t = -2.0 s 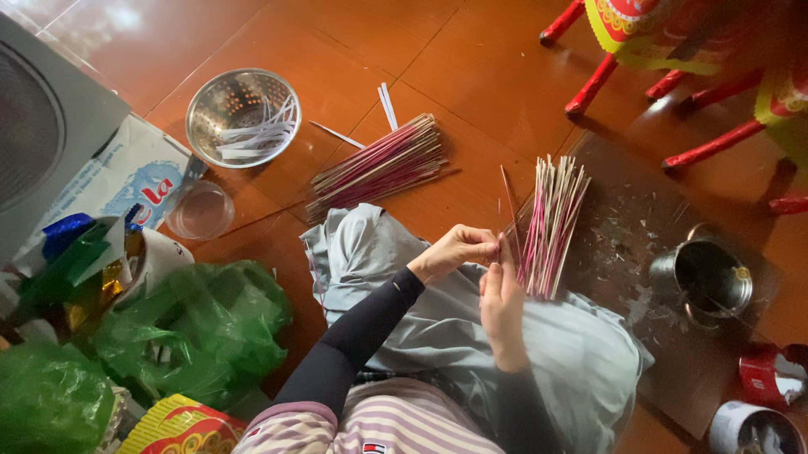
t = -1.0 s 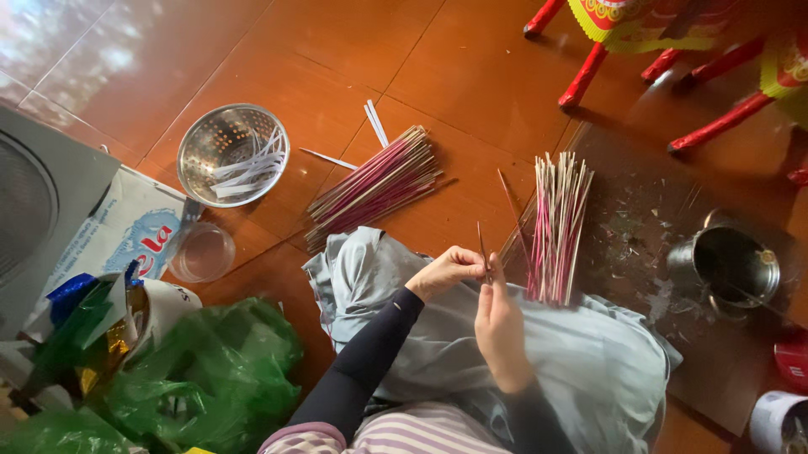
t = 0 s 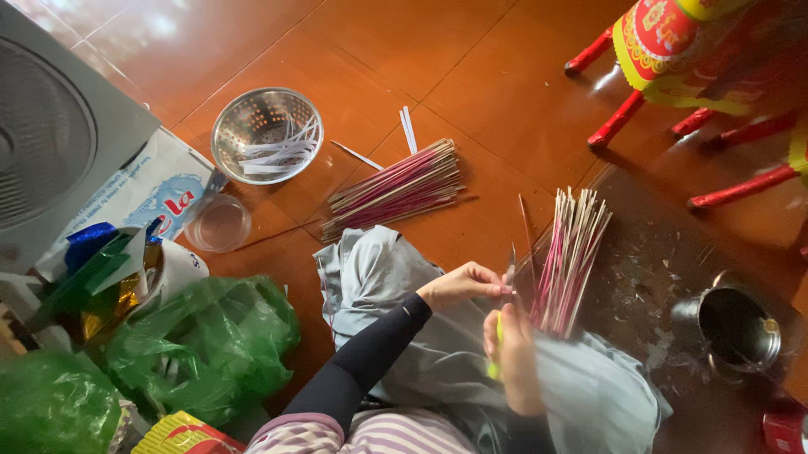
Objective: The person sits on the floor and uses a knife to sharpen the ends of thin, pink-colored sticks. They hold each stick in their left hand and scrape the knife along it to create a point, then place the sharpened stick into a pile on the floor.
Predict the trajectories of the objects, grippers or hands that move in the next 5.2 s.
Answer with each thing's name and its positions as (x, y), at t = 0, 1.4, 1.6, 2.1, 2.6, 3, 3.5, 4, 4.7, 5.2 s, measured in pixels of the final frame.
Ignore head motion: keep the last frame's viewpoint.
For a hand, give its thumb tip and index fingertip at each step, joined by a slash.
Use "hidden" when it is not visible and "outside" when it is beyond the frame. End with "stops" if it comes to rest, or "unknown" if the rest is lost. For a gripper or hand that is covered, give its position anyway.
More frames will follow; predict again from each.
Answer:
knife with yellow-green handle: (504, 308) (498, 314) (496, 312) (496, 310) (496, 311) (502, 309) (502, 309) (500, 306) (509, 312) (529, 362)
thin pink bamboo stick: (497, 293) (494, 299) (492, 295) (495, 296) (494, 295) (499, 295) (498, 294) (490, 293) (502, 296) (497, 354)
left hand: (500, 290)/(504, 298) (497, 295)/(504, 298) (494, 294)/(502, 299) (496, 291)/(504, 294) (496, 292)/(503, 299) (500, 293)/(509, 295) (500, 293)/(508, 298) (491, 287)/(502, 287) (502, 297)/(510, 305) (506, 352)/(519, 345)
right hand: (507, 307)/(500, 284) (503, 309)/(500, 287) (501, 309)/(490, 292) (500, 304)/(489, 289) (500, 307)/(494, 285) (506, 304)/(492, 299) (507, 306)/(499, 288) (504, 301)/(489, 321) (514, 304)/(497, 316) (543, 360)/(510, 344)

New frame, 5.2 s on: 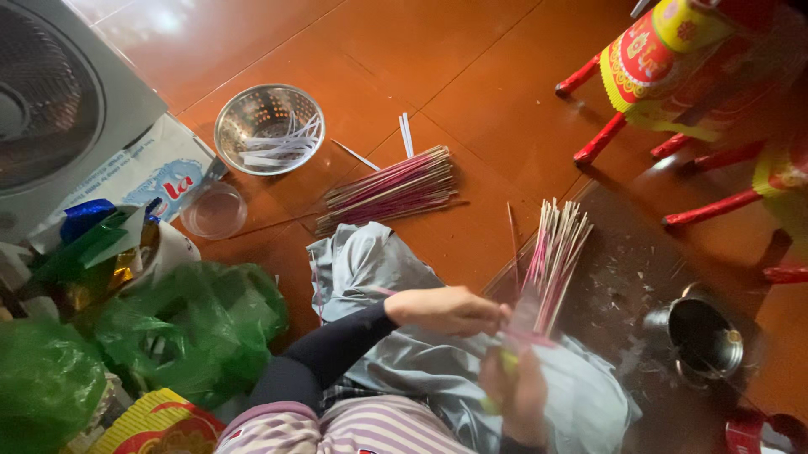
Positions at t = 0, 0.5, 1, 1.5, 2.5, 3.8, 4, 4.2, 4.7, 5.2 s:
knife with yellow-green handle: (514, 346) (475, 386) (470, 384) (465, 370) (453, 359) (465, 363) (464, 362) (460, 365) (457, 362) (448, 357)
thin pink bamboo stick: (486, 328) (420, 367) (411, 367) (413, 356) (434, 343) (471, 341) (469, 340) (469, 342) (482, 341) (488, 340)
left hand: (495, 325)/(507, 321) (452, 377)/(451, 380) (447, 378)/(446, 379) (441, 360)/(442, 361) (445, 341)/(437, 342) (446, 338)/(432, 343) (444, 339)/(428, 344) (444, 340)/(428, 346) (444, 336)/(439, 344) (445, 335)/(435, 343)
right hand: (527, 344)/(498, 329) (489, 365)/(465, 354) (477, 357)/(455, 342) (477, 350)/(457, 331) (467, 362)/(445, 336) (482, 356)/(460, 328) (479, 355)/(456, 330) (474, 357)/(452, 335) (471, 358)/(449, 336) (464, 350)/(445, 386)

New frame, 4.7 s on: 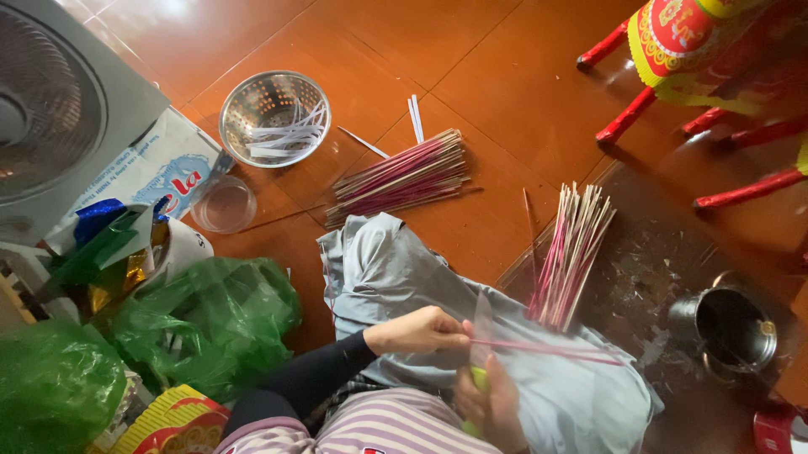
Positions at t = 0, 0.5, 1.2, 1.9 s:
thin pink bamboo stick: (505, 344) (511, 343) (578, 359) (604, 349)
right hand: (493, 359)/(470, 335) (486, 351)/(467, 388) (493, 354)/(471, 348) (486, 347)/(469, 383)

